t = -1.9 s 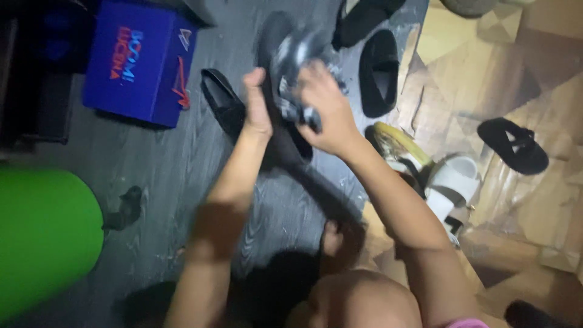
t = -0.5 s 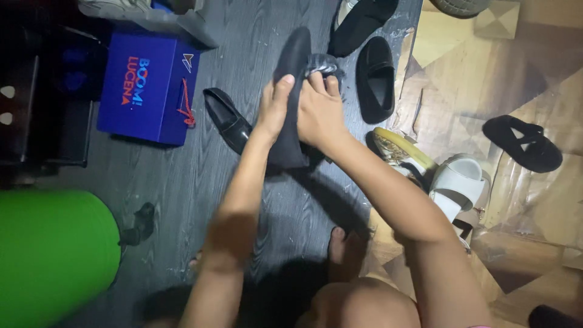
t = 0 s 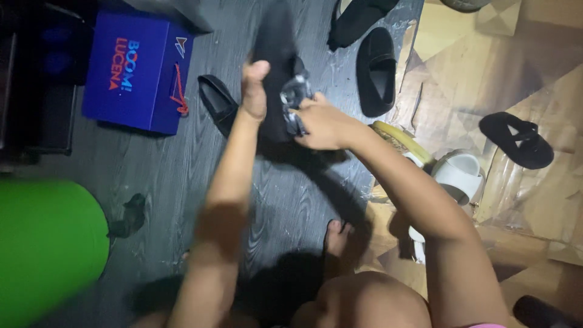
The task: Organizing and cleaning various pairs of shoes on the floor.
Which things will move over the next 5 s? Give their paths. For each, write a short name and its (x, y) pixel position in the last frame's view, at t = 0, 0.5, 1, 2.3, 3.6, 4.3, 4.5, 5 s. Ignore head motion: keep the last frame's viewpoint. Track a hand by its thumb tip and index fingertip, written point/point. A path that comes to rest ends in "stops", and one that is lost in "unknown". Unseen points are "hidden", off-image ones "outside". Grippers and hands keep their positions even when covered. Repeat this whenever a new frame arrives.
black and white patterned cloth: (296, 102) (355, 75) (328, 100) (342, 127) (330, 113) (171, 138) (144, 103) (168, 124)
dark pointed flat shoe: (275, 77) (272, 71) (296, 79) (272, 100) (220, 92) (58, 165) (66, 157) (75, 147)
dark pointed flat shoe: (306, 86) (306, 86) (306, 86) (306, 86) (234, 115) (64, 149) (68, 132) (74, 123)
left hand: (255, 62)/(278, 60) (250, 59)/(272, 53) (285, 74)/(303, 28) (286, 128)/(280, 118) (248, 109)/(243, 101) (94, 143)/(97, 140) (85, 131)/(88, 131) (72, 121)/(60, 129)
right hand: (303, 140)/(293, 114) (358, 73)/(354, 68) (306, 139)/(301, 118) (337, 115)/(343, 116) (320, 106)/(323, 101) (177, 149)/(172, 134) (136, 129)/(116, 102) (157, 156)/(131, 127)

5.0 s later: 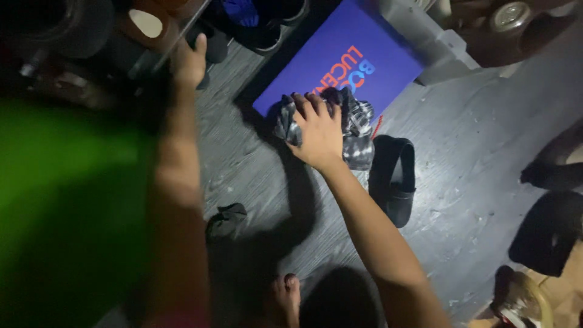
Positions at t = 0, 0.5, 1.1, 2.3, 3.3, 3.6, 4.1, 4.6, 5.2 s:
black and white patterned cloth: (328, 123) (423, 109) (567, 269) outside (497, 233) (581, 245) (520, 211) (528, 218) (527, 218)
dark pointed flat shoe: (196, 68) (207, 62) hidden hidden hidden hidden hidden hidden hidden
dark pointed flat shoe: (213, 44) (234, 40) hidden hidden hidden hidden hidden hidden hidden
black leather loafer: (394, 179) (394, 179) (394, 179) (471, 195) (408, 180) stops
black leather loafer: (545, 232) (545, 232) (545, 232) (545, 232) (445, 187) (495, 187) (560, 238) outside (548, 213)
left hand: (201, 34)/(178, 30) (322, 122)/(313, 83) (394, 149)/(399, 137) (440, 196)/(432, 174) (440, 188)/(432, 189) (446, 173)/(459, 173) (473, 197)/(504, 209) (510, 182)/(531, 191) (491, 191)/(507, 195)
right hand: (289, 142)/(290, 101) (427, 123)/(428, 108) (581, 280)/outside outside (508, 236)/(507, 230) (562, 243)/outside (500, 222)/(512, 209) (487, 229)/(508, 221) (497, 242)/(520, 236)

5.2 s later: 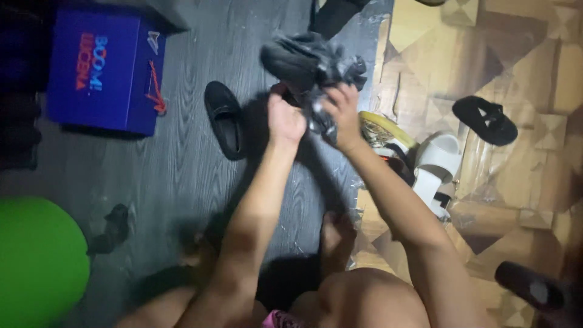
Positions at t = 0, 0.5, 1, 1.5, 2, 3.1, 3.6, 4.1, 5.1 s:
black and white patterned cloth: (321, 77) (364, 79) (311, 77) (296, 86) (414, 63) (318, 108) (310, 80) (318, 67) (335, 72)
black leather loafer: (225, 119) (225, 119) (248, 70) (274, 96) (294, 116) (194, 73) (124, 34) hidden hidden
black leather loafer: (287, 68) (266, 110) (266, 110) (266, 110) (266, 110) (144, 100) (114, 65) hidden hidden
white heeled sandal: (435, 171) (435, 171) (435, 171) (435, 171) (435, 171) (435, 171) (435, 171) (435, 171) (418, 104)
left hand: (280, 78)/(294, 71) (258, 110)/(252, 109) (236, 84)/(249, 80) (325, 123)/(325, 110) (309, 111)/(307, 118) (191, 96)/(181, 88) (127, 39)/(105, 24) (300, 65)/(291, 36) (343, 67)/(330, 54)
right hand: (324, 111)/(322, 96) (367, 75)/(374, 65) (315, 86)/(326, 61) (306, 110)/(301, 90) (414, 59)/(429, 38) (322, 98)/(323, 92) (301, 94)/(302, 85) (317, 70)/(306, 66) (379, 139)/(409, 116)

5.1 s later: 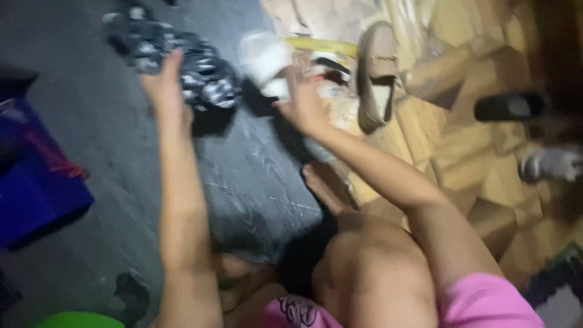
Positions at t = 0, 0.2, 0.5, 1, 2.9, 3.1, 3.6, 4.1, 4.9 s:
black and white patterned cloth: (178, 62) (183, 61) (180, 59) (167, 58) (233, 107) (236, 109) (220, 98) (164, 165) (117, 264)
white heeled sandal: (271, 68) (269, 90) (251, 107) stops
beige loafer with gold buckle: (377, 73) (377, 73) (370, 66) outside (253, 41) stops
black sneaker with pink laces: hidden hidden hidden hidden hidden outside outside outside (41, 273)
left hand: (179, 54)/(157, 42) (188, 58)/(173, 43) (184, 58)/(170, 45) (177, 61)/(159, 47) (224, 102)/(207, 100) (230, 106)/(218, 103) (214, 93)/(204, 87) (168, 164)/(162, 149) (119, 262)/(89, 271)
right hand: (281, 103)/(294, 61) (267, 103)/(268, 84) (346, 89)/(363, 74) (368, 32)/(370, 15) outside outside outside outside (14, 297)/outside

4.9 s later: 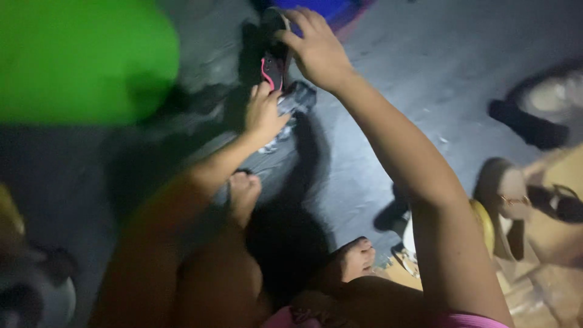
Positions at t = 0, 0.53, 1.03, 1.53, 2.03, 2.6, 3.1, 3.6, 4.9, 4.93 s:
black and white patterned cloth: (287, 114) (291, 80) (459, 110) (494, 183) (521, 240) (556, 210) (524, 184) (545, 135) (282, 75) (266, 80)
white heeled sandal: (531, 240) (531, 240) (531, 240) (531, 240) (531, 240) (500, 187) (453, 152) (455, 142) (222, 100) (206, 108)
beige loafer with gold buckle: (508, 210) (508, 210) (508, 210) (508, 210) (508, 210) (508, 210) (464, 149) (467, 157) (249, 119) (239, 123)
gray and white sneaker: (554, 94) (554, 94) (554, 94) (554, 94) (554, 94) (554, 94) (554, 94) (524, 119) (236, 25) (227, 28)
left hand: (288, 115)/(280, 92) (303, 81)/(289, 46) (449, 115)/(453, 98) (443, 216)/(457, 206) (462, 239)/(460, 228) (461, 191)/(470, 165) (452, 169)/(439, 136) (460, 166)/(450, 143) (251, 99)/(249, 90) (241, 102)/(239, 93)
right hand: (293, 53)/(278, 35) (362, 118)/(362, 94) (440, 124)/(471, 101) unknown

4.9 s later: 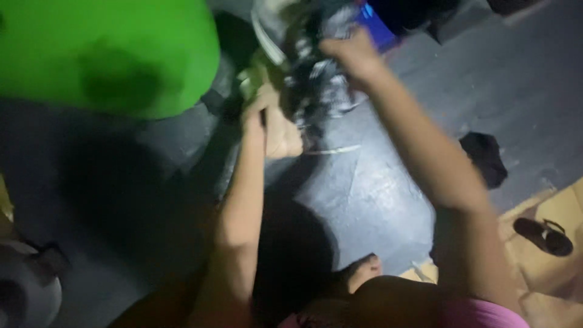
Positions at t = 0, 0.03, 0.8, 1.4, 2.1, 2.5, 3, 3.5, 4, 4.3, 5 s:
black and white patterned cloth: (328, 68) (309, 73) (444, 78) (494, 180) (578, 311) (534, 287) outside outside outside (480, 319) (318, 191)
white heeled sandal: (255, 91) (240, 96) (315, 122) (321, 118) (332, 119) stops
beige loafer with gold buckle: (276, 114) (266, 117) (360, 134) (361, 129) (371, 118) stops
gray and white sneaker: (278, 27) (267, 30) (256, 75) stops
yellow-soled sneaker: (538, 276) (538, 276) (538, 276) (538, 276) (538, 276) (540, 293) outside outside outside (582, 293) (288, 173)
black Mary Jane shoe: (543, 237) (543, 237) (543, 237) (543, 237) (543, 237) (543, 237) (543, 237) (551, 293) (547, 299) (522, 279) (272, 134)
black pointed pump: outside outside outside outside outside outside outside outside outside (551, 312) (316, 125)
left hand: (284, 93)/(282, 86) (276, 94)/(274, 87) (341, 135)/(326, 123) (395, 125)/(382, 120) (467, 277)/(462, 276) (468, 262)/(464, 264) (521, 311)/(545, 302) (536, 321)/(553, 310) (486, 293)/(468, 264) (495, 295)/(480, 281) (279, 170)/(261, 158)
right hand: (324, 48)/(324, 40) (307, 52)/(311, 42) (464, 57)/(473, 57) (484, 174)/(499, 173) outside (546, 277)/(567, 269) outside outside outside (491, 315)/(502, 302) (322, 197)/(319, 169)

